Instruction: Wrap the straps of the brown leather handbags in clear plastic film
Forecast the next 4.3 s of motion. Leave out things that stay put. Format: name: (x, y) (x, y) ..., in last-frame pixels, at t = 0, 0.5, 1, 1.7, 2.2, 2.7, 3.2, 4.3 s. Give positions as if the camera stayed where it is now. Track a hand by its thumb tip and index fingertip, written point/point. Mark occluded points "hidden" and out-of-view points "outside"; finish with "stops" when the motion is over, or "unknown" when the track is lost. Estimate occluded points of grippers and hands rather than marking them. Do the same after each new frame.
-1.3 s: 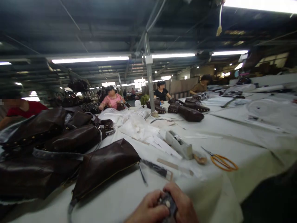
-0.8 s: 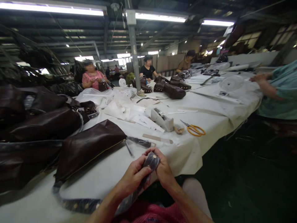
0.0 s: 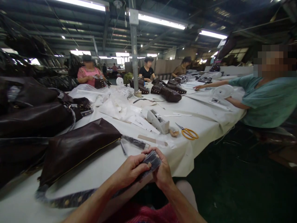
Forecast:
brown leather handbag with studded strap: (79, 147) (79, 147) (76, 150) (77, 152) (74, 153) (75, 154) (74, 155) (82, 152)
left hand: (151, 166)/(148, 172) (150, 169)/(150, 167) (151, 162)/(150, 165) (144, 162)/(143, 165) (140, 163)/(141, 163) (140, 164)/(140, 162) (133, 167)/(135, 165) (132, 166)/(133, 167)
right hand: (150, 160)/(149, 153) (152, 157)/(147, 155) (149, 157)/(143, 154) (145, 157)/(138, 152) (142, 156)/(143, 151) (142, 154)/(137, 151) (137, 157)/(134, 152) (135, 170)/(131, 162)

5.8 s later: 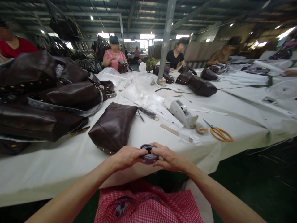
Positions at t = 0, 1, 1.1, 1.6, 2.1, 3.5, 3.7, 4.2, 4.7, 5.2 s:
brown leather handbag with studded strap: (113, 127) (114, 126) (114, 127) (111, 126) (103, 125) (103, 122) (105, 116) (104, 123) (108, 125) (109, 124)
left hand: (144, 162)/(145, 158) (146, 155)/(145, 153) (145, 155)/(146, 154) (132, 163)/(140, 161) (119, 161)/(127, 160) (99, 145)/(104, 149) (108, 132)/(108, 137) (112, 141)/(112, 142) (109, 151)/(115, 145) (117, 147)/(118, 136)
right hand: (153, 165)/(149, 159) (146, 159)/(147, 151) (146, 160)/(147, 152) (142, 162)/(131, 149) (127, 156)/(127, 143) (150, 108)/(153, 112) (145, 106)/(145, 106) (140, 119)/(138, 118) (139, 128)/(137, 126) (136, 132)/(133, 131)

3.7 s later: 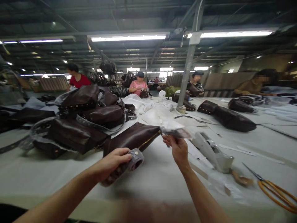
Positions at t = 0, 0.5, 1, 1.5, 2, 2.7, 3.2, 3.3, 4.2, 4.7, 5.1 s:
brown leather handbag with studded strap: (131, 140) (131, 148) (134, 150) (135, 149) (136, 148) (136, 149) (138, 150) (136, 149) (139, 149) (136, 149) (132, 149)
left hand: (134, 158)/(132, 162) (138, 168)/(136, 169) (134, 179)/(139, 174) (141, 176)/(142, 164) (146, 172)/(144, 161) (152, 168)/(150, 162) (163, 162)/(153, 161) (163, 161)/(154, 160) (165, 160)/(154, 159) (159, 158)/(150, 158) (157, 158)/(148, 158)
right hand: (168, 136)/(168, 135) (164, 150)/(162, 149) (163, 159)/(160, 157) (160, 164)/(157, 162) (162, 167)/(157, 163) (165, 171)/(156, 166) (168, 170)/(159, 164) (169, 170)/(159, 163) (195, 167)/(192, 165) (185, 165)/(187, 164) (186, 165)/(186, 164)

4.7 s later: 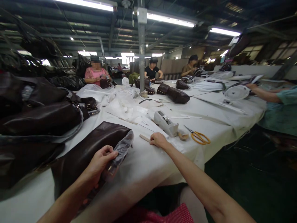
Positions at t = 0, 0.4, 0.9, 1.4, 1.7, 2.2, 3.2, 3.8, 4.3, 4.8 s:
brown leather handbag with studded strap: (90, 152) (85, 153) (85, 153) (86, 152) (86, 153) (81, 154) (95, 153) (95, 151) (88, 150) (95, 162)
tan cardboard strip: (154, 142) (154, 142) (154, 142) (151, 143) (152, 141) (147, 125) (131, 206) (129, 198) (117, 187) (129, 198)
left hand: (120, 150)/(111, 154) (117, 151)/(109, 154) (116, 153)/(109, 155) (117, 151)/(109, 154) (117, 152)/(109, 154) (112, 148)/(104, 152) (113, 139)/(104, 140) (114, 142)/(105, 144) (117, 146)/(110, 146) (126, 164)/(125, 162)
right hand: (150, 143)/(152, 142) (151, 143)/(151, 142) (150, 142)/(151, 142) (150, 141)/(152, 143) (152, 140)/(152, 143) (150, 124)/(148, 121) (127, 168)/(132, 167) (122, 165)/(126, 167) (114, 157)/(116, 158) (125, 174)/(128, 173)

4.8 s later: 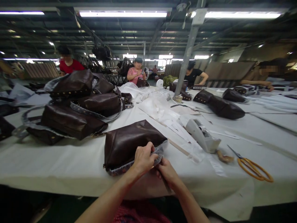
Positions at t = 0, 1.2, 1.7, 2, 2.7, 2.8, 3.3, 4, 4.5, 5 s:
brown leather handbag with studded strap: (131, 142) (132, 139) (132, 139) (133, 139) (133, 140) (133, 139) (139, 135) (141, 132) stops
tan cardboard strip: (163, 178) (161, 167) (161, 172) (158, 172) (160, 175) (168, 181) (171, 189) (168, 175) stops
left hand: (155, 155)/(154, 153) (140, 160)/(154, 153) (148, 156)/(153, 151) (148, 157)/(151, 151) (153, 156)/(152, 149) (153, 153)/(151, 147) (155, 145)/(150, 139) (156, 143)/(151, 138) stops
right hand: (152, 163)/(154, 164) (153, 161)/(153, 164) (152, 165)/(154, 169) (148, 165)/(150, 167) (156, 163)/(152, 167) (166, 164)/(158, 171) (160, 165)/(159, 176) (158, 158)/(159, 165) (159, 157)/(161, 164) (158, 157)/(160, 162)

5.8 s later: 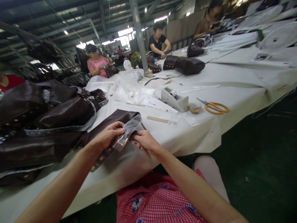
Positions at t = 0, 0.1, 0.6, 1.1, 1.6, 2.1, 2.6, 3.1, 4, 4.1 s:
brown leather handbag with studded strap: (111, 128) (110, 127) (103, 131) (101, 134) (97, 137) (101, 142) (103, 142) (104, 142) (105, 141) (106, 139)
tan cardboard strip: (144, 147) (143, 147) (138, 155) (137, 149) (135, 146) (135, 154) (134, 158) (132, 153) (126, 142) (125, 141)
left hand: (126, 131)/(123, 127) (126, 130)/(122, 126) (126, 132)/(123, 130) (125, 133)/(123, 131) (122, 134)/(121, 131) (125, 145)/(124, 139) (128, 148)/(125, 136) (131, 150)/(128, 141) (128, 145)/(124, 143) (128, 145)/(124, 143)
right hand: (130, 136)/(133, 140) (128, 134)/(131, 139) (128, 136)/(130, 139) (128, 144)/(134, 147) (127, 143)/(130, 143) (127, 149)/(129, 150) (123, 138)/(122, 135) (126, 138)/(127, 139) (143, 163)/(135, 156) (140, 160)/(135, 158)

